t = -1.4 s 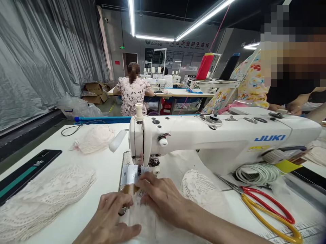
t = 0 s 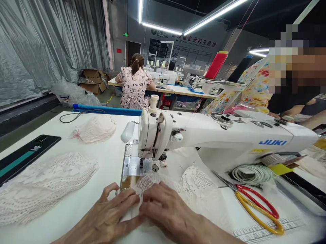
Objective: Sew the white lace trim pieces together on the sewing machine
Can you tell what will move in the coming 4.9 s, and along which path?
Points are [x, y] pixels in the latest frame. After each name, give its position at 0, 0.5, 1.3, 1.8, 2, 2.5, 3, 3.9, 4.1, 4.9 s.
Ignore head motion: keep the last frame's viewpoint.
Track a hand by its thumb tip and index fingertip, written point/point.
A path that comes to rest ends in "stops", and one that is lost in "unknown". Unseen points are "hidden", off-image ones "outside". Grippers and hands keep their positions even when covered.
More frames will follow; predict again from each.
white lace piece with sheer mesh: [153, 193] [157, 192] [158, 192] [154, 191] [148, 203] [142, 204] [144, 204] [145, 185] [146, 178] [147, 167]
left hand: [129, 211]/[145, 215] [121, 209]/[139, 213] [132, 212]/[142, 214] [133, 208]/[143, 212] [133, 208]/[140, 213] [125, 204]/[139, 202] [127, 203]/[140, 203] [142, 189]/[145, 190] [138, 178]/[144, 174] [137, 173]/[144, 169]
right hand: [147, 207]/[140, 206] [146, 235]/[148, 224] [145, 234]/[152, 231] [150, 228]/[150, 227] [144, 190]/[143, 188] [144, 186]/[146, 190] [141, 180]/[141, 185] [144, 192]/[150, 177] [147, 174]/[149, 166] [146, 182]/[147, 170]

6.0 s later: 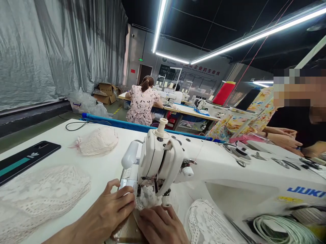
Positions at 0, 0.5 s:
left hand: [135, 206]/[141, 207] [117, 197]/[136, 187]
right hand: [141, 234]/[139, 219] [136, 240]/[143, 204]

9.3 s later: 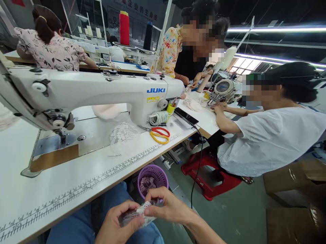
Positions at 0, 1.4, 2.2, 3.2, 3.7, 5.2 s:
white lace piece with sheer mesh: [139, 215] outside [28, 170] [46, 145] [41, 137] hidden
left hand: [144, 216]/[142, 213] outside [56, 153]/[57, 154] unknown
right hand: [143, 214]/[146, 211] outside [60, 155]/[55, 158] [61, 153]/[60, 149] [61, 147]/[59, 148] [77, 148]/[80, 148]

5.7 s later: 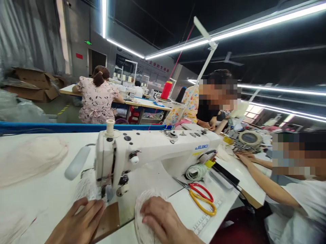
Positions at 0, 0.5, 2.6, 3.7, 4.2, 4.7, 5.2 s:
white lace cup piece: [150, 211] [134, 188] hidden [135, 186] [137, 186] [139, 184] [139, 182]
left hand: [93, 216]/[107, 211] [98, 214]/[106, 205] [107, 214]/[107, 204] unknown
right hand: [143, 220]/[141, 218] [114, 207]/[116, 207] unknown

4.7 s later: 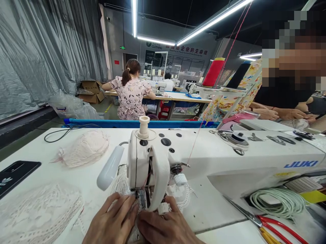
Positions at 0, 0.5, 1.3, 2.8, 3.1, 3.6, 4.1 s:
left hand: [132, 217]/[141, 206] [133, 222]/[143, 211] [138, 218]/[141, 209] stops
right hand: [145, 222]/[140, 223] [151, 235]/[147, 223] [146, 216]/[152, 213] [141, 239]/[141, 217] [143, 237]/[142, 216] [149, 231]/[145, 217] [147, 219]/[150, 218]

